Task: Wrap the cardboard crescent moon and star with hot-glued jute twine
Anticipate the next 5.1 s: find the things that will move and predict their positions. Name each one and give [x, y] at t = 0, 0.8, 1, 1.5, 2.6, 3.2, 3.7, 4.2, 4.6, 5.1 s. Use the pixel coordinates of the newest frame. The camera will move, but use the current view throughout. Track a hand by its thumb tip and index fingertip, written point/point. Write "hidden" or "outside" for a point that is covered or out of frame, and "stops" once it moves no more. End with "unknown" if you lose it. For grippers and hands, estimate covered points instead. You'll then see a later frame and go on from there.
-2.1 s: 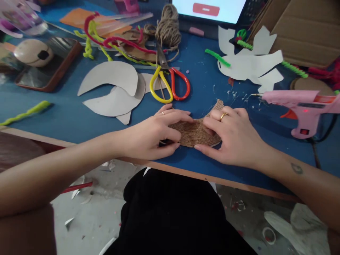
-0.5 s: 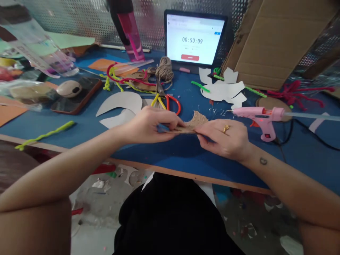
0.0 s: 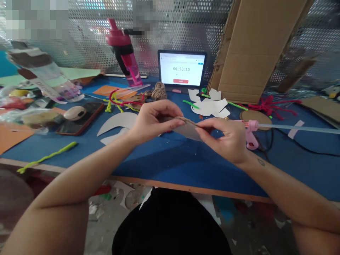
twine-covered cardboard crescent: [188, 127] [189, 121] [184, 119] [162, 97] [159, 106] [164, 108] [186, 134] [187, 130] stops
jute twine strand: hidden hidden hidden [174, 134] [180, 140] [182, 142] [179, 150] [177, 157] [180, 156] [185, 144]
left hand: [184, 124]/[180, 117] [176, 122]/[180, 119] [177, 134]/[175, 133] [174, 112]/[172, 108] [168, 119]/[168, 114] [172, 122]/[173, 117] [191, 142]/[190, 137] [178, 128]/[175, 121] [180, 158]/[175, 158] [178, 142]/[178, 146]
right hand: [199, 128]/[196, 130] [196, 133]/[195, 141] [194, 127]/[193, 136] [182, 119]/[185, 112] [185, 125]/[182, 128] [214, 159]/[210, 160] [237, 176]/[233, 179] [276, 155]/[277, 155] [246, 138]/[246, 132] [243, 136]/[244, 138]

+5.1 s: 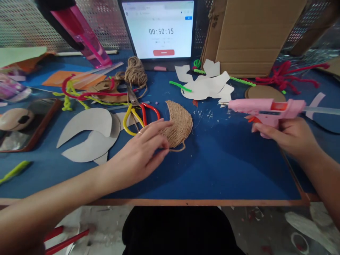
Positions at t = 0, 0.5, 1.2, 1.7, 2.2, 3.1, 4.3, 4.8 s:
twine-covered cardboard crescent: [178, 125] [188, 136] [193, 135] stops
pink hot glue gun: [267, 111] [262, 123] [255, 143] [249, 139] [250, 139] [252, 140] hidden [264, 118]
jute twine strand: [175, 150] [181, 136] [186, 131] [190, 144] [198, 141] [199, 140] [199, 140] [203, 142]
left hand: [166, 150]/[166, 153] [177, 136]/[175, 140] [182, 131]/[182, 134] [186, 137]/[188, 132] [201, 143]/[199, 143] [199, 140]/[198, 142] [199, 141]/[198, 142] [202, 145]/[201, 145]

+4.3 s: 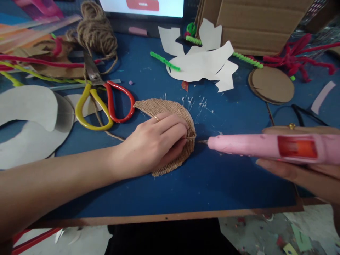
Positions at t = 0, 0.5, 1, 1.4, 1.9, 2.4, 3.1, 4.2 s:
twine-covered cardboard crescent: [180, 131] [180, 131] [180, 131] [180, 131] [178, 125] [181, 126] stops
jute twine strand: [186, 139] [189, 142] [120, 138] [119, 136] [118, 136] [105, 135] [111, 143] [110, 143]
left hand: [185, 141]/[184, 142] [189, 146]/[188, 147] [191, 148]/[186, 149] [191, 151]/[187, 152] [190, 158]/[184, 152] [171, 160]/[173, 157] [175, 162]/[179, 160] [177, 164]/[178, 161]

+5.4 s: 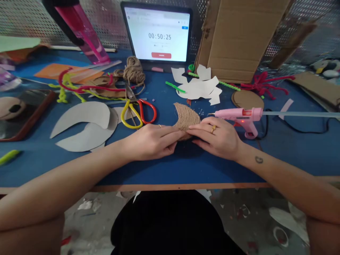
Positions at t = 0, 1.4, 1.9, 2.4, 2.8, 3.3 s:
twine-covered cardboard crescent: [186, 121] [175, 128] [169, 151] [168, 152] [164, 165] [167, 187]
left hand: [175, 141]/[187, 137] [146, 108]/[152, 98] [159, 125]/[164, 115] [157, 126]/[162, 115] [152, 108]/[154, 109] [123, 165]/[135, 140]
right hand: [195, 137]/[189, 131] [246, 129]/[253, 94] unknown

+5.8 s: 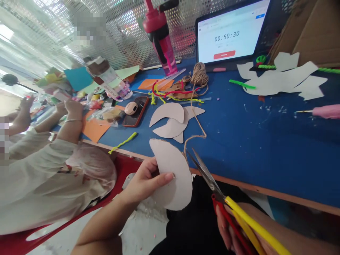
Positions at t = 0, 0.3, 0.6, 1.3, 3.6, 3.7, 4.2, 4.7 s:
twine-covered cardboard crescent: [175, 174] [171, 181] [170, 182] [171, 181] [238, 144] [238, 144] [233, 144] [233, 144]
red and yellow scissors: hidden [209, 200] [205, 198] [205, 199] outside outside [263, 115] [212, 94]
left hand: [173, 175]/[176, 165] [169, 182]/[173, 173] [169, 184]/[173, 174] [170, 182]/[174, 174] [234, 146]/[238, 152] [234, 145]/[238, 151] [205, 141]/[209, 139] [197, 141]/[199, 140]

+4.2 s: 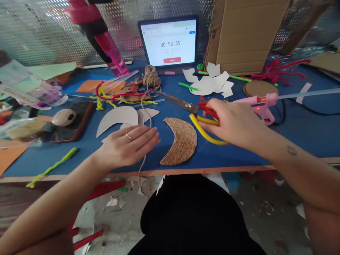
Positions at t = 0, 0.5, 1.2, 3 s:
red and yellow scissors: [198, 113] [163, 97] [158, 98] [158, 98]
jute twine strand: [145, 154] [145, 154] [145, 154] [169, 127]
left hand: [155, 143]/[159, 141] [148, 146]/[150, 144] [143, 160]/[134, 161] [171, 141]/[170, 145]
right hand: [200, 122]/[207, 110] [165, 97]/[161, 91] [245, 156]/[236, 155] [252, 112]/[248, 111]

